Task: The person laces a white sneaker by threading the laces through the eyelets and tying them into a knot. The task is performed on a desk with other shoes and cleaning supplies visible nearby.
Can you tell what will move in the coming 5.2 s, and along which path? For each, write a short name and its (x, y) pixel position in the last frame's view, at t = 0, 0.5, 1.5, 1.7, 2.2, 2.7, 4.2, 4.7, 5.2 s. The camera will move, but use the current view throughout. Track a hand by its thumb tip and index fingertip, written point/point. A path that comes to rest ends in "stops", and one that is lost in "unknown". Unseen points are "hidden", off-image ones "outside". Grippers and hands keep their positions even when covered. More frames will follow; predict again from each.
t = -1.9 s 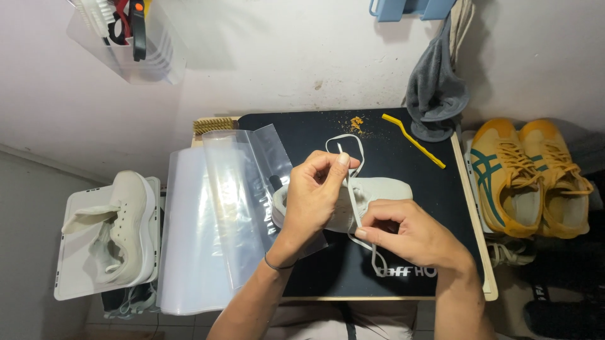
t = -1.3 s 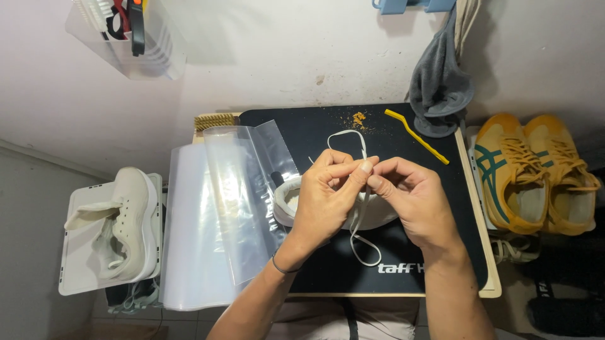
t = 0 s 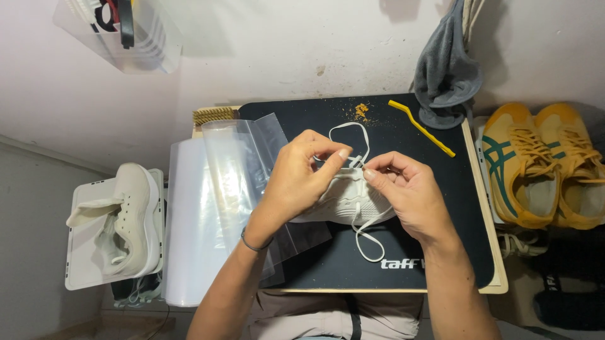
white shoelace: (360, 179) (353, 179) (350, 169) (349, 171) (349, 168) (341, 163) (343, 148) (342, 157) (337, 157)
left hand: (344, 155)/(351, 150) (339, 180)/(341, 172) (337, 162)/(333, 173) (338, 160)/(336, 167) (344, 159)/(337, 157) (325, 131)/(329, 136) (340, 161)/(333, 164) (336, 149)/(331, 160) (315, 134)/(306, 155)
right hand: (363, 173)/(363, 169) (359, 184)/(357, 183) (347, 179)/(350, 187) (348, 175)/(355, 184) (349, 130)/(342, 138) (339, 162)/(337, 164) (347, 141)/(345, 135) (344, 165)/(342, 168) (347, 172)/(349, 172)

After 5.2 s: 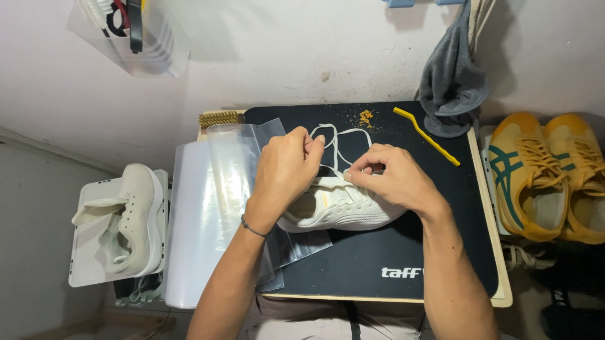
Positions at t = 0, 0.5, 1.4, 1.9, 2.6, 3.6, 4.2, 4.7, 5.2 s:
white shoelace: (338, 162) (342, 166) (359, 166) (358, 163) (350, 198) (338, 218) (348, 224) (356, 209) (352, 196)
left hand: (317, 139)/(307, 160) (336, 164)/(330, 169) (354, 174)/(353, 154) (351, 166)/(357, 148) (341, 174)/(343, 166) (339, 249)/(327, 231) (343, 250)/(343, 262) (312, 196)/(310, 200) (322, 196)/(323, 193)
right hand: (348, 177)/(349, 178) (353, 168)/(349, 169) (370, 153)/(367, 144) (359, 164)/(351, 156) (351, 230)/(352, 223) (315, 313)/(305, 292) (344, 224)/(338, 234) (368, 177)/(361, 190) (360, 170)/(352, 177)

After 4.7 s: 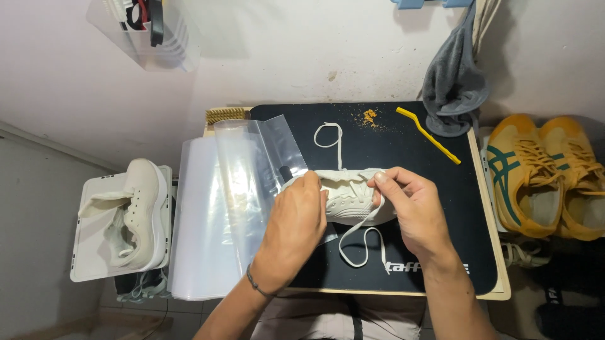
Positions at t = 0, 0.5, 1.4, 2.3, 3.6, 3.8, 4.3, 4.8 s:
white shoelace: (364, 203) (360, 190) (367, 184) (366, 182) (376, 168) (382, 164) (358, 177) (368, 175)
left hand: (321, 190)/(318, 194) (331, 189)/(332, 186) (362, 201)/(361, 202) (358, 200)/(361, 202) (358, 205)/(363, 208) stops
right hand: (376, 172)/(369, 184) (368, 165)/(359, 172) (371, 152)/(364, 158) (372, 161)/(370, 175) (407, 127)/(401, 133) (418, 116)/(414, 119) (356, 186)/(354, 189) (378, 149)/(372, 160)

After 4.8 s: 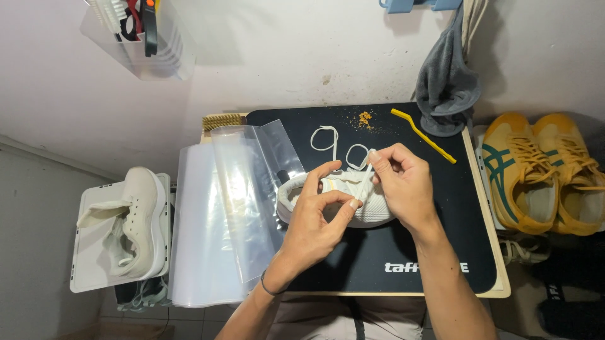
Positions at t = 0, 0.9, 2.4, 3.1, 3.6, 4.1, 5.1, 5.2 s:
white shoelace: (364, 178) (357, 179) (349, 181) (348, 184) (351, 200) (356, 198) (358, 218) (356, 221)
left hand: (356, 205)/(361, 209) (353, 201)/(358, 205) (342, 208)/(340, 205) (344, 213)/(342, 206) (342, 212)/(347, 201) (348, 212)/(351, 208) (351, 226)/(350, 223) (355, 232)/(353, 231)
right hand: (373, 151)/(368, 163) (341, 191)/(343, 197) (351, 199)/(347, 197) (355, 206)/(355, 216) (351, 280)/(360, 281) (363, 223)/(364, 234) (365, 229)/(361, 222) (357, 230)/(353, 209)

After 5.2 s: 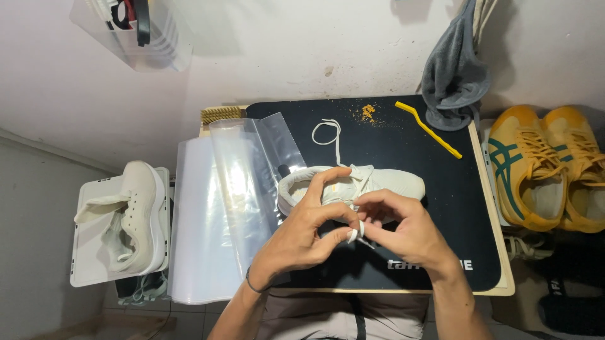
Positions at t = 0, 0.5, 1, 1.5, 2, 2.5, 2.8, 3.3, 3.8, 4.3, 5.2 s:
white shoelace: (357, 219) (359, 231) (357, 225) (361, 231) (361, 224) (378, 206) (382, 176) (359, 171) stops
left hand: (357, 231)/(354, 230) (351, 224)/(359, 216) (355, 240)/(362, 238) (342, 210)/(350, 189) (328, 185)/(314, 173) (343, 207)/(351, 187) (362, 201)/(362, 199) (358, 195)/(360, 196) (357, 192)/(362, 190) (357, 183)/(360, 182) (360, 182)/(364, 184)
right hand: (358, 228)/(354, 206) (368, 269)/(372, 265) (355, 227)/(349, 214) (361, 241)/(356, 236) (388, 237)/(360, 236) (388, 208)/(377, 207) (403, 165)/(386, 166) (375, 156)/(385, 134) (372, 199)/(365, 141) (376, 183)/(362, 165) (348, 204)/(347, 207)

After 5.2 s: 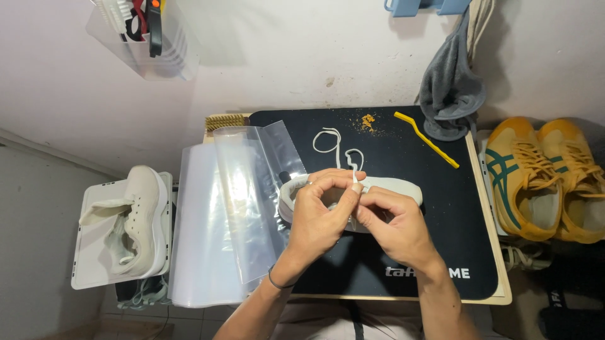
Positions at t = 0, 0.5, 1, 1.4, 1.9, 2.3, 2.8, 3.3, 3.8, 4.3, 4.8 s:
white shoelace: (355, 178) (358, 185) (358, 184) (354, 186) (354, 190) (363, 198) (352, 202) (352, 202) (351, 196) stops
left hand: (359, 188)/(362, 189) (370, 189)/(374, 191) (366, 191)/(371, 192) (362, 187)/(368, 191) (361, 188)/(366, 190) (362, 204)/(364, 196) (335, 197)/(323, 170) (333, 204)/(322, 177) (336, 198)/(333, 175) (334, 199)/(340, 185) (336, 195)/(338, 182)
right hand: (348, 209)/(346, 212) (357, 208)/(360, 215) (359, 208)/(358, 214) (358, 226)/(354, 224) (371, 201)/(361, 197) (371, 188)/(366, 193) (358, 199)/(357, 196) (354, 207)/(356, 212) (352, 205)/(353, 211) (346, 201)/(352, 206) (346, 206)/(349, 206)

